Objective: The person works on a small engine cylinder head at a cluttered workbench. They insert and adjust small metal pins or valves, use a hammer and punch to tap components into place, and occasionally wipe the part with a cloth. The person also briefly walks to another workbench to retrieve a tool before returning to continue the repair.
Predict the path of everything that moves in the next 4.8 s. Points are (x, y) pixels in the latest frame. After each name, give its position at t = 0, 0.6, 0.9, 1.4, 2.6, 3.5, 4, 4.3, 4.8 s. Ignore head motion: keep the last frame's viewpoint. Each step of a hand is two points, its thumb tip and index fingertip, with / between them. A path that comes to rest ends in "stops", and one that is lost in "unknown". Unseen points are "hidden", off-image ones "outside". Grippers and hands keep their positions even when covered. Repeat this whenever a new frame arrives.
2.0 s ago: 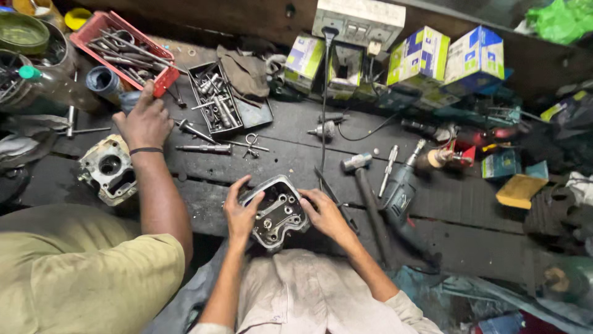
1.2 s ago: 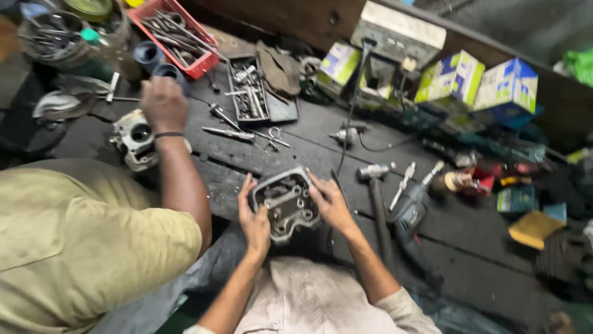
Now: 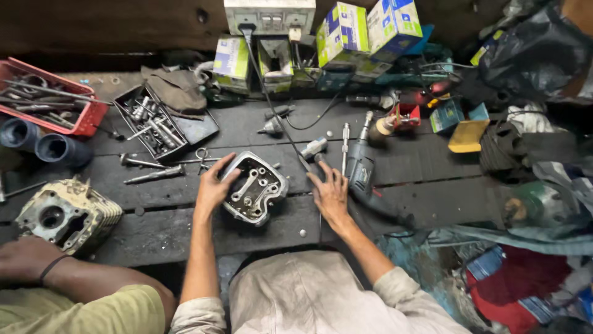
grey cylinder head with dark interior: (252, 188) (301, 201) (303, 201) (303, 201) (305, 204) stops
green and white cardboard valve box: (343, 35) (343, 35) (343, 35) (343, 35) (343, 35) (343, 35) (360, 32) (387, 13) outside
thin dark metal file: (313, 176) (346, 139) hidden hidden (370, 125) stops
left hand: (241, 170)/(236, 154) (281, 207)/(281, 193) (270, 193)/(265, 181) (252, 174)/(235, 156) (291, 169)/(292, 167) (290, 173)/(289, 174) stops
right hand: (317, 192)/(311, 176) (349, 163)/(341, 143) (355, 143)/(345, 131) (417, 118)/(376, 83) (296, 171)/(299, 169) (366, 38)/(400, 26) (357, 27)/(394, 6) outside outside

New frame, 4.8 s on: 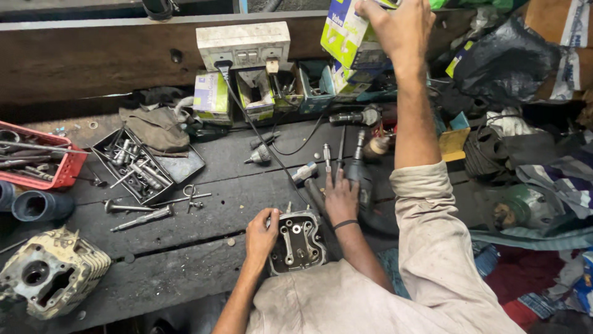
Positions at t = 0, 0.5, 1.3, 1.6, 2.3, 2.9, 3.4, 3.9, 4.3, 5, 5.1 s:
grey cylinder head with dark interior: (296, 242) (296, 241) (295, 242) (294, 240) (293, 243) (292, 242) (288, 251) stops
green and white cardboard valve box: (354, 33) (348, 29) (358, 32) (364, 82) (340, 147) stops
small metal valve guide sleeve: hidden hidden hidden hidden hidden hidden (300, 112) (293, 188) (293, 194) (275, 211) (273, 214)
left hand: (275, 211)/(277, 213) (275, 209)/(277, 212) (274, 210)/(276, 212) (272, 210)/(275, 212) (272, 212)/(275, 214) (275, 210)/(274, 211) (269, 202)/(266, 198) (288, 196)/(282, 179) (289, 195)/(288, 183) (266, 209)/(276, 201) (265, 213)/(272, 208)
right hand: (362, 5)/outside (355, 3)/outside (368, 20)/(396, 4) (372, 71)/(397, 57) (319, 90)/(316, 87) (315, 91)/(314, 83) (309, 121)/(310, 113) (302, 193)/(303, 179) (294, 203)/(301, 188) (279, 219)/(283, 220) (278, 221)/(280, 220)

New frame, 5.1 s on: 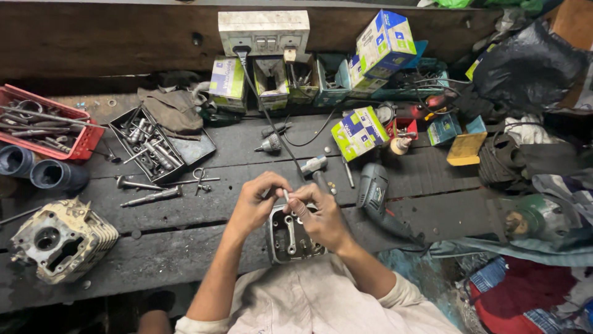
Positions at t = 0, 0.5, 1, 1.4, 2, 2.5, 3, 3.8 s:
small metal valve guide sleeve: (286, 196) (286, 223) (289, 234) (286, 247) (286, 244) (255, 250) (271, 234) (278, 229)
left hand: (278, 195)/(286, 190) (282, 226)/(282, 217) (289, 247)/(286, 236) (286, 256)/(280, 247) (284, 251)/(280, 244) (254, 249)/(255, 244) (270, 234)/(268, 227) (274, 231)/(270, 222)
right hand: (291, 202)/(293, 202) (288, 227)/(290, 221) (293, 232)/(294, 227) (291, 245)/(288, 240) (291, 243)/(289, 243) (254, 257)/(253, 247) (272, 248)/(269, 236) (279, 239)/(275, 227)

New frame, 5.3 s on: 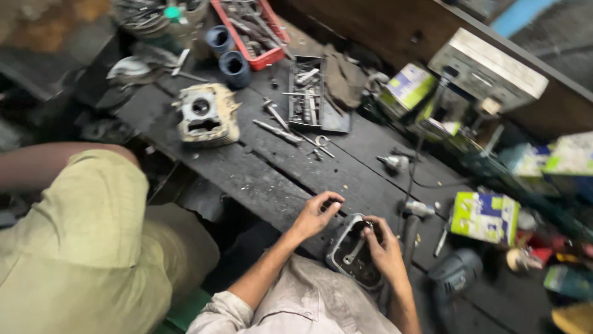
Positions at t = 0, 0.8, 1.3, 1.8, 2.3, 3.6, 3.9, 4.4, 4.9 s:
small metal valve guide sleeve: (368, 225) (314, 211) (225, 288) hidden hidden hidden hidden hidden outside
left hand: (340, 204)/(342, 199) (307, 237)/(307, 219) (225, 320)/(219, 310) outside outside outside outside outside outside
right hand: (366, 229)/(364, 221) (314, 201)/(305, 186) (237, 271)/(224, 268) outside outside outside outside outside outside

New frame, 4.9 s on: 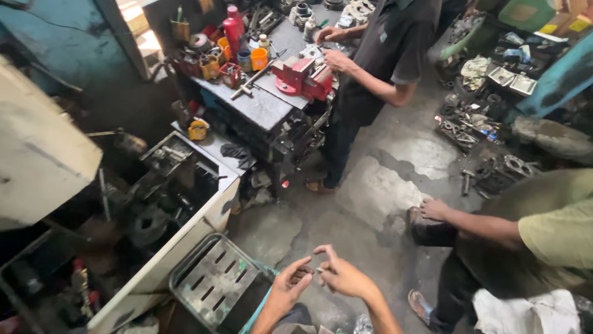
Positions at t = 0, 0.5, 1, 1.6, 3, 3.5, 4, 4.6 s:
small metal valve guide sleeve: (318, 270) (365, 297) (409, 323) hidden hidden outside outside outside
slim metal punch with round head: hidden (327, 74) (327, 74) hidden hidden hidden outside outside
left hand: (308, 279)/(308, 263) (341, 275)/(342, 270) (355, 187)/(358, 178) (345, 146)/(343, 147) (357, 222)/(356, 227) (389, 307)/(388, 310) outside outside
right hand: (322, 275)/(316, 255) (346, 284)/(339, 258) (404, 326)/(396, 316) outside/(429, 325) outside outside outside outside

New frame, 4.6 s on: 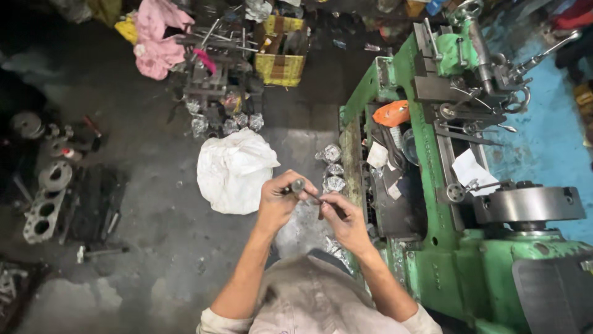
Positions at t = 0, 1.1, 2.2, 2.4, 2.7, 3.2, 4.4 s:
small metal valve guide sleeve: (322, 203) hidden hidden (408, 57) (432, 7) hidden outside
slim metal punch with round head: (306, 191) hidden (407, 29) (427, 14) outside outside outside
left hand: (305, 193)/(307, 191) (256, 184)/(253, 186) (394, 47)/(394, 43) (415, 33)/(417, 32) outside outside outside
right hand: (322, 209)/(318, 203) (331, 166)/(331, 159) (390, 73)/(385, 77) (415, 53)/(410, 60) (432, 11)/(429, 11) outside outside

